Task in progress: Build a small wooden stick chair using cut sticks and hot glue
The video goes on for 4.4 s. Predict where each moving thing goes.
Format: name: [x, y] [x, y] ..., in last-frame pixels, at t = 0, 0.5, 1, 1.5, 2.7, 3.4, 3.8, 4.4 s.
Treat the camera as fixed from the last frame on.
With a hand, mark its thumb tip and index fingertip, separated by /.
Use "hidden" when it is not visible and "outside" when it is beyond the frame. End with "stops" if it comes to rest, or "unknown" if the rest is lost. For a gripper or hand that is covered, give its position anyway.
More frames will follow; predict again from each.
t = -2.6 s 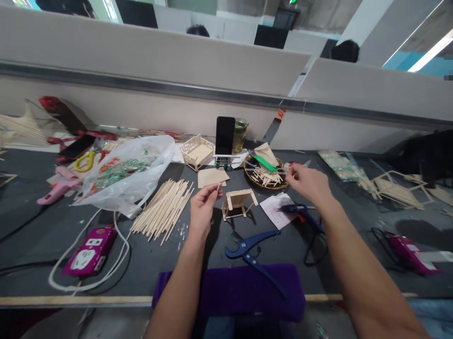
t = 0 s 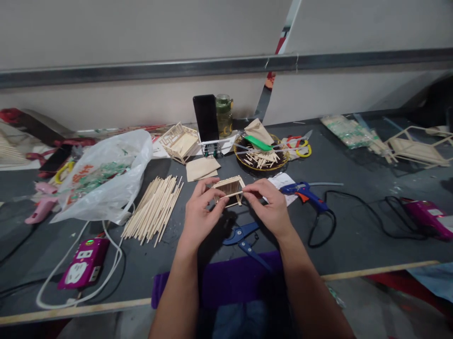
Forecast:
left hand: [226, 197]/[226, 199] [226, 198]/[226, 198] [226, 200]/[225, 196] [227, 209]/[226, 188] [225, 199]/[228, 202] [223, 197]/[227, 200] [223, 198]/[227, 198] [226, 200]/[228, 197]
right hand: [248, 192]/[243, 192] [247, 191]/[241, 192] [246, 192]/[240, 192] [246, 196]/[243, 197] [253, 193]/[255, 193] [232, 194]/[230, 193] stops

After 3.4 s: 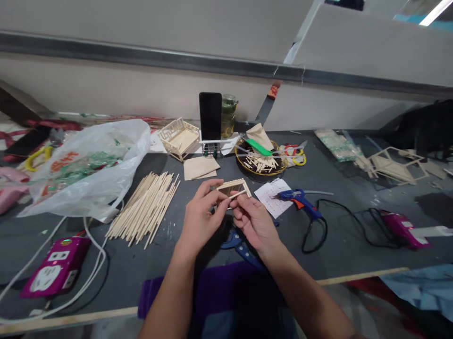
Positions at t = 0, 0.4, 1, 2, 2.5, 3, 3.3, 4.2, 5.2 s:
short wooden stick: [237, 195] [237, 197] [233, 198] [241, 197] [217, 183] [200, 180] [194, 181] [205, 134] [204, 142]
blue cutting pliers: [240, 246] [240, 246] [240, 246] [240, 246] [243, 245] [239, 244] [251, 247] [232, 145] [234, 145]
left hand: [227, 199]/[230, 203] [227, 199]/[231, 200] [229, 202]/[232, 199] [233, 201]/[238, 195] [210, 189]/[213, 191] [201, 185]/[201, 179] [196, 181]/[198, 181] [222, 128]/[219, 125] [220, 139]/[227, 131]
right hand: [237, 197]/[233, 195] [235, 197]/[232, 196] [238, 197]/[234, 195] [239, 198]/[238, 202] [251, 270]/[245, 228] [257, 264]/[246, 231] [276, 271]/[252, 234] [244, 160]/[241, 132] [244, 162]/[239, 137]

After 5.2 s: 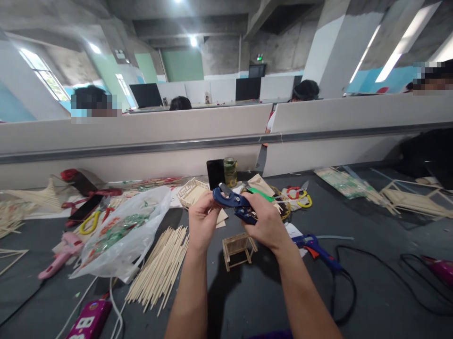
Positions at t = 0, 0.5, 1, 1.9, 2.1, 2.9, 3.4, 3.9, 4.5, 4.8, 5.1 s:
short wooden stick: [212, 206] [225, 202] [222, 196] [215, 200] [231, 204] [257, 215] [252, 223] [232, 231] [229, 235] [234, 234] [236, 234]
partly built wooden stick chair: [239, 250] [239, 250] [239, 250] [239, 250] [239, 250] [239, 249] [235, 232] [231, 235] [230, 239] stops
blue cutting pliers: [236, 202] [241, 204] [254, 205] [234, 210] stops
left hand: [224, 202]/[228, 197] [228, 204]/[232, 201] [226, 196]/[226, 189] [219, 200]/[216, 200] [230, 205]/[224, 206] [232, 229]/[240, 228] [231, 232]/[227, 235] [229, 236]/[224, 239] [229, 239]/[226, 237] [234, 241]/[226, 230] [234, 243]/[226, 230]
right hand: [246, 216]/[238, 197] [247, 215]/[242, 208] [254, 213]/[258, 198] [234, 207]/[230, 198] [239, 200]/[237, 198] [255, 209]/[255, 205] [248, 218]/[246, 213] [237, 231]/[232, 231] [233, 234]/[227, 234] [238, 233]/[233, 233] [240, 233]/[235, 232]

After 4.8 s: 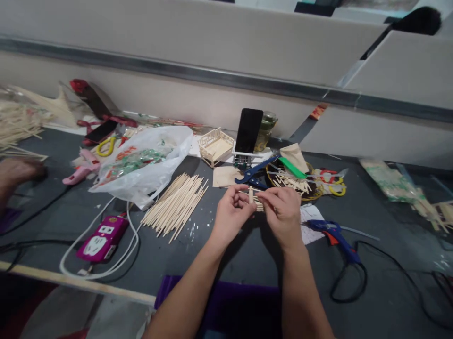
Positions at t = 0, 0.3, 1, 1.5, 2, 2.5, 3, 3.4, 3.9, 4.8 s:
short wooden stick: [257, 197] [259, 197] [259, 195] [252, 196] [276, 194] [274, 191] [275, 192] [274, 194] [273, 197] [255, 196]
partly built wooden stick chair: [252, 200] [253, 202] [251, 202] [248, 200] [255, 196] [257, 186] [258, 184] [258, 191] [259, 196] [256, 204]
left hand: [258, 204]/[249, 190] [257, 205]/[248, 190] [256, 205]/[253, 192] [252, 198]/[250, 200] [252, 195]/[246, 196] [253, 197]/[249, 197] [253, 198]/[250, 197] [256, 197]/[251, 198] [256, 199]/[252, 199] [255, 200]/[246, 199]
right hand: [262, 197]/[256, 196] [265, 197]/[259, 195] [265, 198]/[256, 196] [257, 198]/[247, 196] [274, 196]/[277, 185] [275, 194]/[276, 187] [278, 195]/[279, 187] [275, 196]/[275, 188] [273, 198]/[272, 191] [259, 196]/[252, 195]

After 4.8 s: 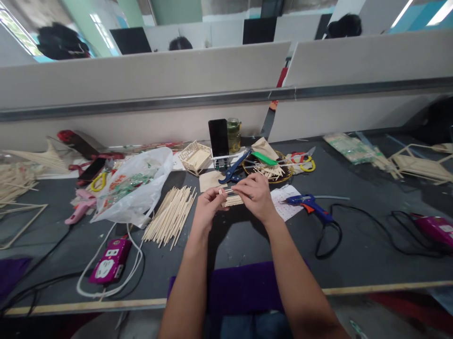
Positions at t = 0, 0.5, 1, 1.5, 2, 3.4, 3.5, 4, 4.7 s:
short wooden stick: [231, 190] [233, 191] [237, 193] [242, 194] [240, 197] [231, 183] [229, 181] stops
partly built wooden stick chair: [231, 196] [232, 196] [233, 201] [236, 201] [234, 203] stops
blue hot glue gun: [309, 204] [309, 204] [309, 204] [309, 204] [309, 204] [309, 204] [309, 204] [302, 201] [300, 198]
left hand: [230, 193]/[225, 195] [229, 186]/[230, 189] [243, 182]/[241, 187] [239, 181]/[240, 184] [236, 180]/[236, 184] [235, 186]/[236, 189] [233, 184]/[233, 186] [229, 182]/[231, 185] [227, 180]/[229, 184]
right hand: [234, 189]/[228, 190] [236, 191]/[233, 193] [238, 198]/[235, 197] [239, 194]/[243, 200] [237, 196]/[242, 202] [257, 195]/[253, 196] [286, 194]/[283, 195] [310, 208]/[308, 204] [307, 210]/[302, 201]

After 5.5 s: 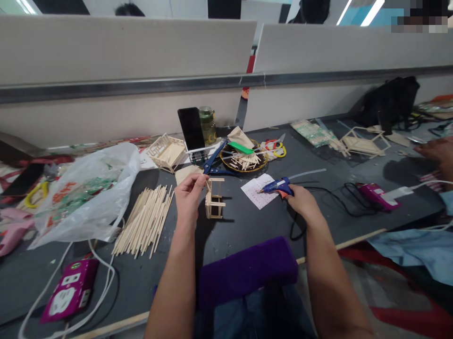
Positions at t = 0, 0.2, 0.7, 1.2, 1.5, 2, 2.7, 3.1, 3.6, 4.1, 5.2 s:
short wooden stick: [206, 179] [206, 179] [207, 179] [207, 179] [207, 179] [207, 179] [201, 179] [194, 177] stops
blue hot glue gun: [281, 186] [281, 186] [276, 186] [272, 185] [272, 185] [275, 182] [253, 159] [237, 175] stops
left hand: [205, 175]/[208, 179] [206, 175]/[208, 179] [206, 175]/[209, 179] [207, 175]/[209, 179] [206, 176]/[209, 179] [207, 176]/[209, 179] [201, 177]/[202, 177] [195, 178]/[199, 177] stops
right hand: [286, 194]/[283, 190] [287, 194]/[283, 188] [281, 192]/[277, 187] [278, 194]/[273, 189] [278, 194]/[274, 188] [283, 191]/[279, 182] [246, 171]/[249, 168] [236, 186]/[235, 189] stops

